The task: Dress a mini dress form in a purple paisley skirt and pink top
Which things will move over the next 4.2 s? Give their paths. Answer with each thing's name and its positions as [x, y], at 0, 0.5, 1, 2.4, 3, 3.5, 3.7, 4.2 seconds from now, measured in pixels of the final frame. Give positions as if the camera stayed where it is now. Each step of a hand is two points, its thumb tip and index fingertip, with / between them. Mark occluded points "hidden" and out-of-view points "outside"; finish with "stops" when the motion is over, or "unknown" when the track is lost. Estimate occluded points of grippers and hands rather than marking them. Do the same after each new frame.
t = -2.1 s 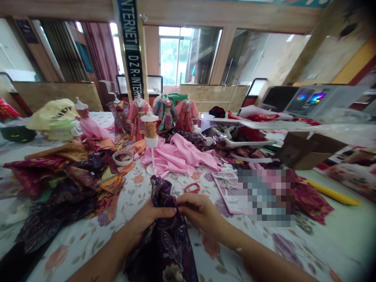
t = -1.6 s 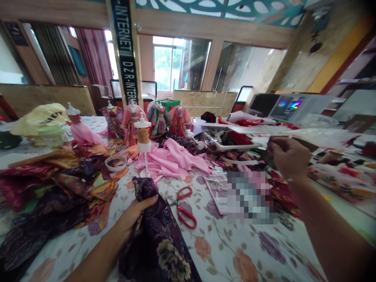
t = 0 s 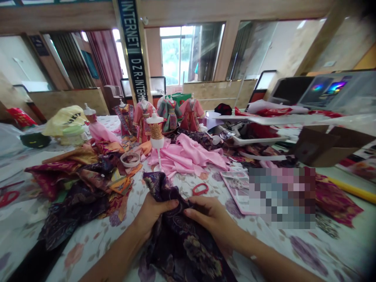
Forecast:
purple paisley skirt: [179, 235] [190, 233] [179, 237] [184, 236] [171, 236] [167, 182] [173, 198] [174, 198]
left hand: [181, 201]/[176, 192] [178, 195]/[175, 185] [183, 202]/[181, 195] [181, 201]/[180, 193] [179, 196]/[177, 195] [150, 177]/[147, 170] [141, 177]/[142, 173] [148, 193]/[143, 194]
right hand: [185, 211]/[188, 217] [190, 202]/[206, 203] [186, 209]/[196, 216] [186, 206]/[186, 193] [181, 210]/[194, 222] [208, 197]/[194, 195] [186, 224]/[192, 223] [197, 189]/[199, 185]

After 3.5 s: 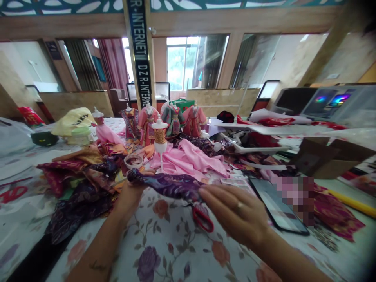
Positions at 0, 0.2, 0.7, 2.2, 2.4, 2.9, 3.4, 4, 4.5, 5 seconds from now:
purple paisley skirt: [169, 186] [174, 201] [174, 202] [190, 196] [189, 191] [178, 197] [177, 201] stops
left hand: [153, 180]/[150, 173] [144, 180]/[145, 175] [150, 195]/[145, 196] [157, 182]/[165, 179] [158, 189]/[161, 175] [162, 192]/[164, 179] [181, 207]/[180, 185] [181, 205]/[179, 189] [175, 198]/[175, 190] [171, 189]/[174, 190]
right hand: [207, 201]/[194, 198] [185, 227]/[191, 227] [197, 194]/[199, 190] [223, 172]/[203, 174] [230, 168]/[205, 172] [201, 180]/[209, 169] [194, 208]/[189, 200] [195, 211]/[184, 212] [193, 216]/[186, 219] [192, 220]/[184, 223]

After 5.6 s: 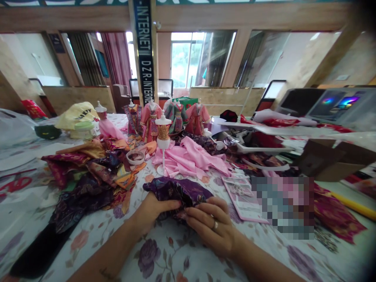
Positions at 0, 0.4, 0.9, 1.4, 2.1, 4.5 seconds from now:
purple paisley skirt: [179, 196] [180, 197] [179, 197] [179, 197] [191, 224] [154, 146]
mini dress form with gold bodice: [163, 136] [163, 136] [163, 136] [163, 136] [163, 136] [166, 124]
left hand: [184, 204]/[184, 190] [183, 203]/[184, 192] [185, 204]/[186, 192] [183, 202]/[183, 197] [183, 224]/[194, 204] unknown
right hand: [196, 220]/[187, 220] [196, 221]/[187, 223] [191, 225]/[187, 228] [195, 221]/[188, 224] [196, 173]/[187, 158] [173, 132]/[175, 130]

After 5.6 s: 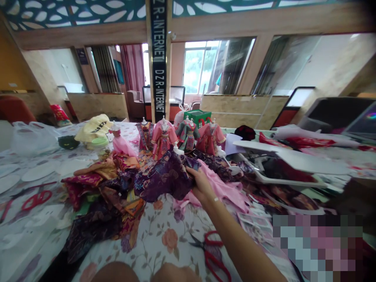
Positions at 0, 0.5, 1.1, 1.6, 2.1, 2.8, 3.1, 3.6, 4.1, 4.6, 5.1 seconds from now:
purple paisley skirt: [164, 178] [163, 178] [165, 178] [169, 175] [174, 179] [171, 180] [172, 179] [174, 177] [173, 184] [172, 185] [172, 199]
mini dress form with gold bodice: [178, 158] [177, 158] [178, 158] [176, 157] [174, 160] [173, 162] [175, 162] [175, 161] [175, 162] [178, 163] [189, 176]
right hand: [184, 168]/[186, 164] [184, 169]/[186, 164] [188, 166]/[187, 163] [186, 167]/[183, 162] [184, 164]/[184, 160] [184, 173]/[186, 167] [184, 174]/[185, 169] [185, 171]/[185, 167] [180, 165]/[186, 151] [175, 166]/[178, 155] [188, 185]/[192, 169]

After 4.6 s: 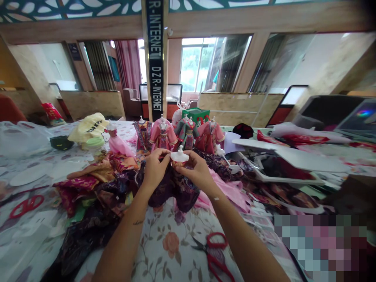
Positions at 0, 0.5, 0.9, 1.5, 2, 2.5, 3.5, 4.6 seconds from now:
purple paisley skirt: [173, 188] [173, 204] [179, 216] [187, 183] [204, 175] [191, 196] [183, 236] [194, 239]
mini dress form with gold bodice: [179, 164] [191, 179] [202, 193] [205, 196] [198, 203] [194, 204] [206, 192] [203, 197]
left hand: [170, 154]/[172, 153] [176, 170]/[180, 170] [187, 185]/[192, 183] [184, 187]/[190, 184] [179, 183]/[185, 182] [181, 184]/[174, 176] [182, 188]/[189, 185] [192, 216]/[192, 174]
right hand: [176, 168]/[179, 156] [191, 188]/[194, 170] [206, 208]/[205, 184] [202, 206]/[203, 189] [205, 203]/[190, 196] [203, 207]/[187, 200] [211, 202]/[213, 179] [214, 201]/[197, 183]

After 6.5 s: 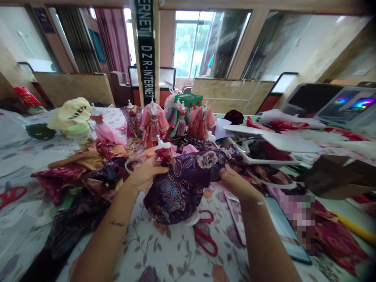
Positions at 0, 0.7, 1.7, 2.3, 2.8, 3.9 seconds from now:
purple paisley skirt: [179, 184] [173, 189] [163, 207] [165, 200] [196, 184] [171, 173]
mini dress form with gold bodice: [165, 157] [171, 162] [177, 173] [172, 166] [180, 196] [184, 201]
left hand: [171, 169]/[171, 154] [174, 174]/[176, 152] [179, 183]/[183, 165] [178, 172]/[171, 150] [181, 199]/[187, 187] [179, 203]/[190, 192]
right hand: [211, 169]/[203, 166] [212, 185]/[219, 197] [186, 190]/[196, 199] [187, 182]/[187, 189] [212, 202]/[218, 210] [193, 185]/[189, 187]

